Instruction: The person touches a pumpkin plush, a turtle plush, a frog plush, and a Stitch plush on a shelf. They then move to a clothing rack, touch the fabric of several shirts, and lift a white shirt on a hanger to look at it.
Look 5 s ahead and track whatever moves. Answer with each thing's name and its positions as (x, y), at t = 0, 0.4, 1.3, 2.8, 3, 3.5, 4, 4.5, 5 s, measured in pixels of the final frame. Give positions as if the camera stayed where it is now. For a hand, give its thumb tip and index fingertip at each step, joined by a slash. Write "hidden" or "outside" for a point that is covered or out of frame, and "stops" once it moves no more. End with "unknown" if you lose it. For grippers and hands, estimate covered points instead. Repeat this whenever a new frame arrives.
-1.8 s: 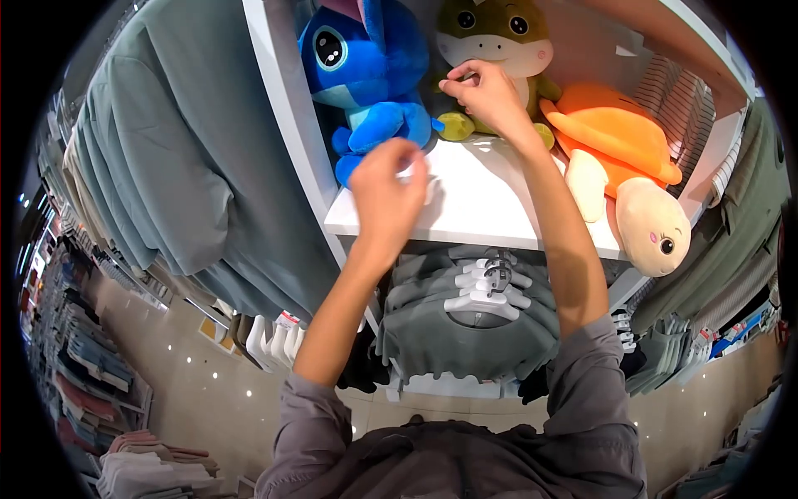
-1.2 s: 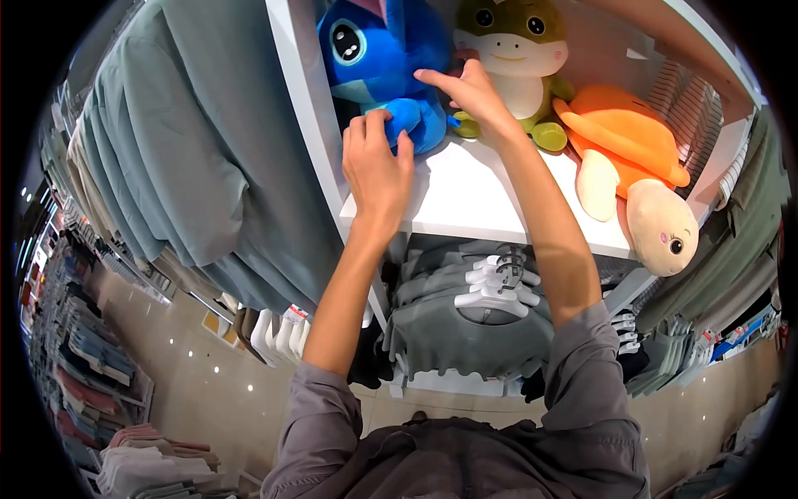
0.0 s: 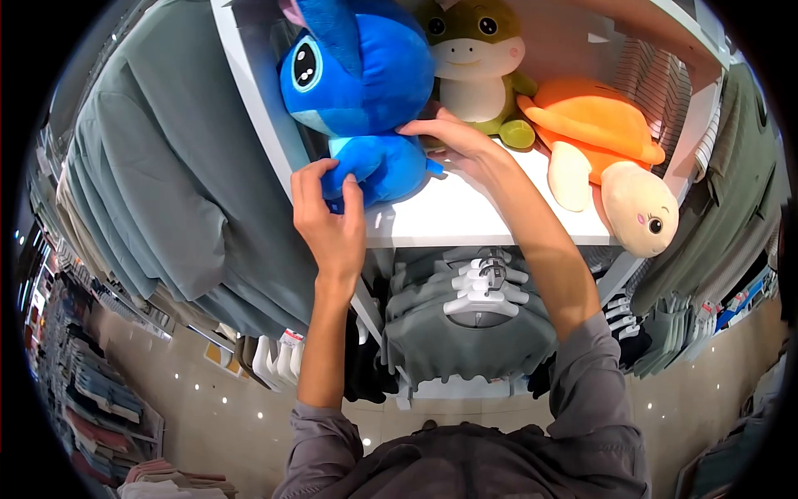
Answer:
blue Stitch plush: (362, 106) (365, 121) (362, 116) (418, 113) (418, 115) (433, 127) (421, 111) (412, 112) (405, 115)
left hand: (347, 179)/(333, 164) (312, 201)/(293, 183) (390, 194)/(313, 154) (339, 141)/(340, 125) (314, 144)/(338, 121) (328, 179)/(329, 159) (350, 111)/(359, 112) (378, 166)/(368, 129) (378, 173)/(369, 137)
right hand: (398, 128)/(419, 107) (405, 162)/(428, 119) (454, 117)/(425, 117) (485, 221)/(505, 141) (462, 249)/(466, 167) (483, 161)/(487, 134) (462, 162)/(480, 155) (500, 145)/(508, 150) outside

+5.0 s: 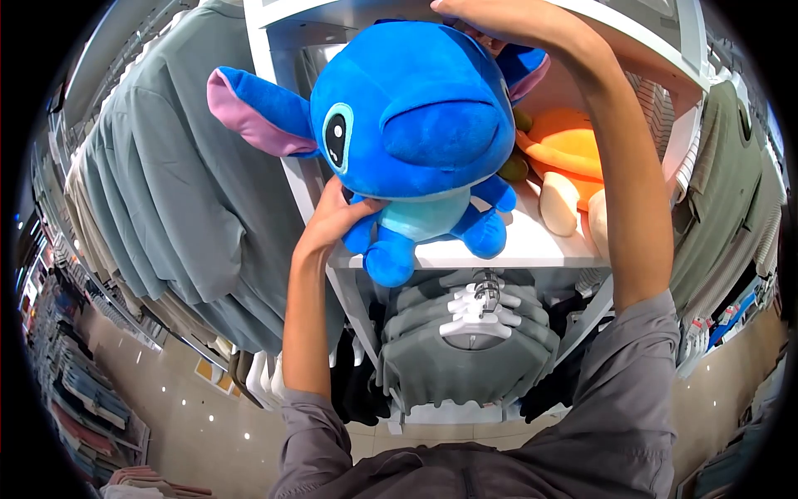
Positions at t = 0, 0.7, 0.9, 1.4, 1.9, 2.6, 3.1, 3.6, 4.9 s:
blue Stitch plush: (414, 147) (438, 160) (437, 155) (443, 153) (432, 148) (429, 151) (433, 148) (425, 148) (434, 146)
right hand: (442, 1)/(459, 19) (453, 31)/(452, 31) (472, 19)/outside outside/(484, 2) (532, 10)/(522, 31) (503, 53)/(513, 81) outside (542, 86)/(541, 21) outside

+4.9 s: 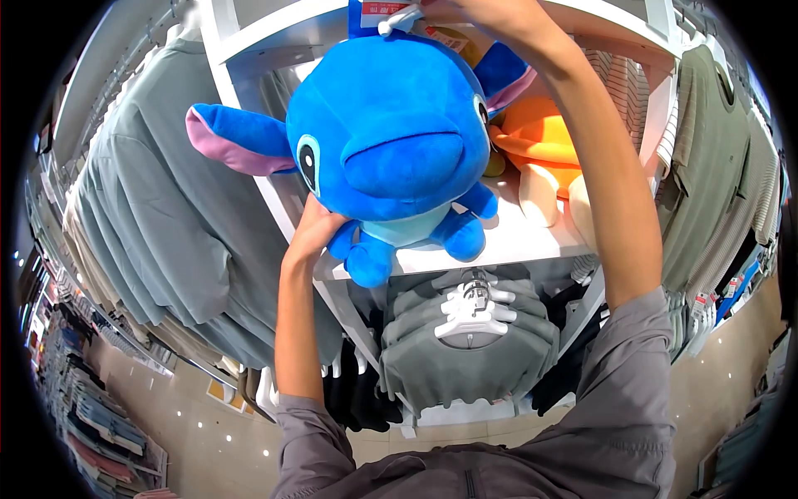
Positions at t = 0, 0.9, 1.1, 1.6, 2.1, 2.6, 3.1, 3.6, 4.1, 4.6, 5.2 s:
blue Stitch plush: (391, 155) (384, 144) (377, 140) (368, 135) (355, 132) (350, 134) (355, 133) (346, 130) stops
green frog plush with white belly: (494, 156) (494, 156) (494, 156) (494, 156) (494, 156) (494, 156) (451, 110) (441, 107) (441, 114) (445, 113) (448, 112)
left hand: (362, 207)/(355, 174) (360, 192)/(354, 177) (353, 188)/(349, 174) (346, 177)/(332, 171) (357, 188)/(321, 178) (371, 189)/(333, 178) (370, 169)/(288, 164) (343, 157)/(285, 159) (361, 164)/(306, 167) (378, 190)/(328, 171) (466, 131)/(431, 135)
right hand: outside (435, 174)/(443, 141) (422, 170)/(435, 134) (405, 166)/(425, 123) (388, 164)/(397, 120) (391, 159)/(396, 131) (464, 64)/(482, 44) (445, 79)/(464, 55) (443, 103)/(460, 64) (438, 85)/(486, 49) (437, 84)/(481, 49)

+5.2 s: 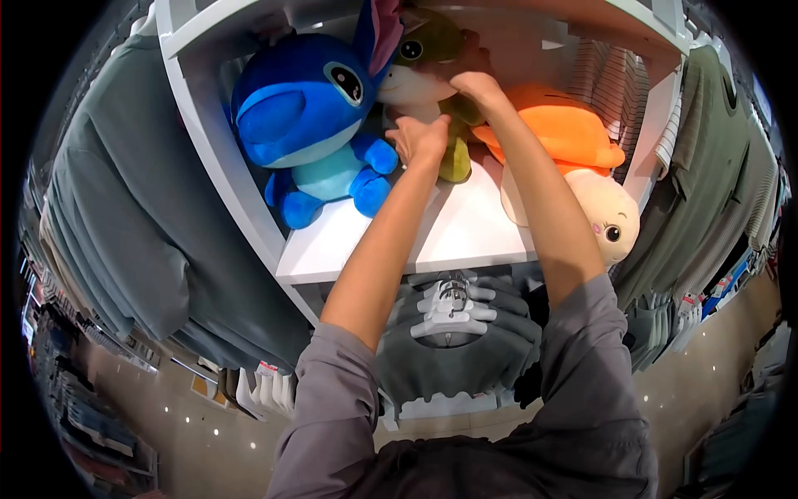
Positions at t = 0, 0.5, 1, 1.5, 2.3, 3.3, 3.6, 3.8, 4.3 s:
green frog plush with white belly: (424, 100) (434, 92) (443, 91) (443, 93) (441, 107) stops
left hand: (444, 120)/(406, 124) (455, 118)/(437, 132) (476, 129)/(438, 125) (463, 151)/(423, 124) (402, 464)/(396, 466) (330, 473)/(328, 471) (324, 478)/(322, 478) (321, 482)/(319, 482) (313, 476)/(312, 478)
right hand: (414, 69)/(464, 32) (431, 59)/(467, 34) (454, 53)/(483, 49) (475, 22)/(497, 8) (489, 444)/(491, 445) (420, 470)/(427, 473) (413, 479)/(419, 482) (416, 483)/(420, 482) outside

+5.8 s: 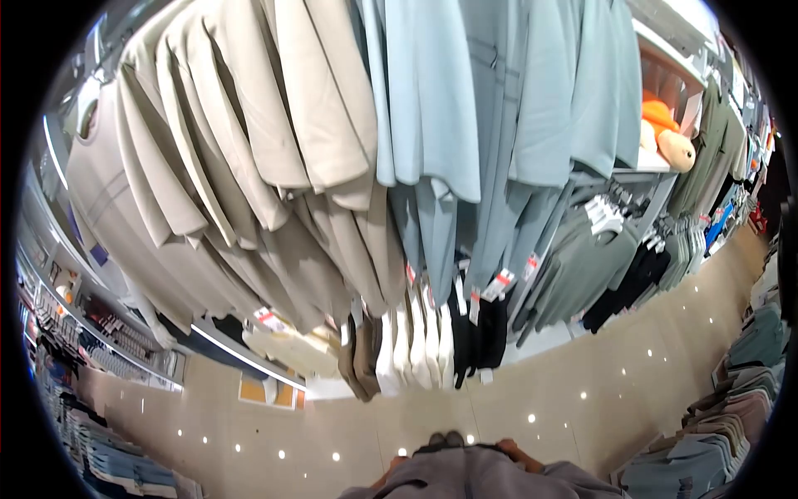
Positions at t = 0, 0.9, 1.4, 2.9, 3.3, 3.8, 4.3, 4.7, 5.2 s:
light blue T-shirt on hanger: (430, 125) (430, 125) (430, 125) (438, 75) (372, 34) (463, 70) (428, 74) stops
light blue T-shirt on hanger: (380, 119) (380, 119) (380, 119) (380, 119) (380, 119) (380, 119) (380, 119) (393, 68) (465, 76)
left hand: (414, 457)/(411, 460) (343, 344)/(338, 347) outside outside outside outside outside outside/(183, 8) outside/(191, 8)
right hand: (494, 447)/(493, 447) (588, 236)/(592, 251) outside outside outside outside outside outside outside

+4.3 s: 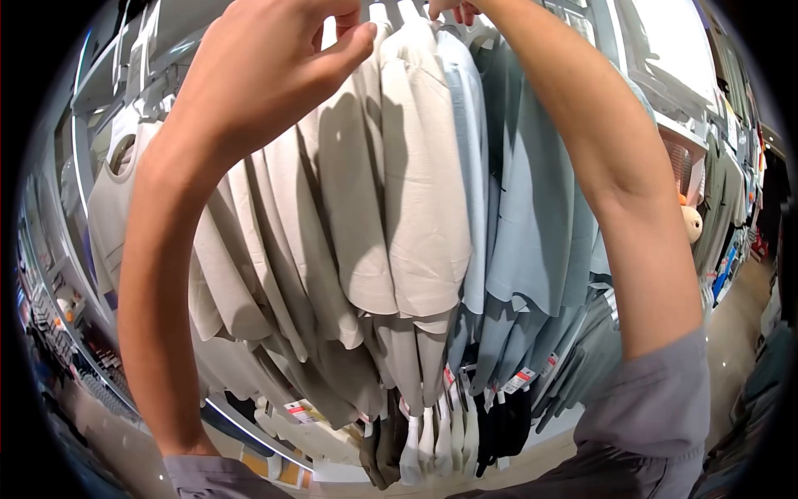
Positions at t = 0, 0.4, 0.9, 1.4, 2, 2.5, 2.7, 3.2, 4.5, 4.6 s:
light blue T-shirt on hanger: (474, 200) (482, 199) (515, 189) (482, 223) (482, 223) (506, 229) (501, 233) (542, 240) (511, 238) (511, 238)
left hand: (375, 32)/(328, 34) (328, 50)/(294, 76) (341, 58)/(307, 82) (309, 82)/(296, 76) (435, 380)/(432, 377) (452, 364)/(448, 360) (454, 307)/(450, 313) (487, 308)/(478, 316) (489, 354)/(479, 358) (502, 375)/(492, 377)
right hand: (425, 4)/outside (452, 19)/(428, 21) (468, 16)/(480, 17) outside/(524, 15) (481, 313)/(485, 301) (504, 288)/(510, 286) (527, 272)/(523, 277) (622, 272)/(611, 291) (606, 290)/(598, 297) (607, 326)/(597, 332)

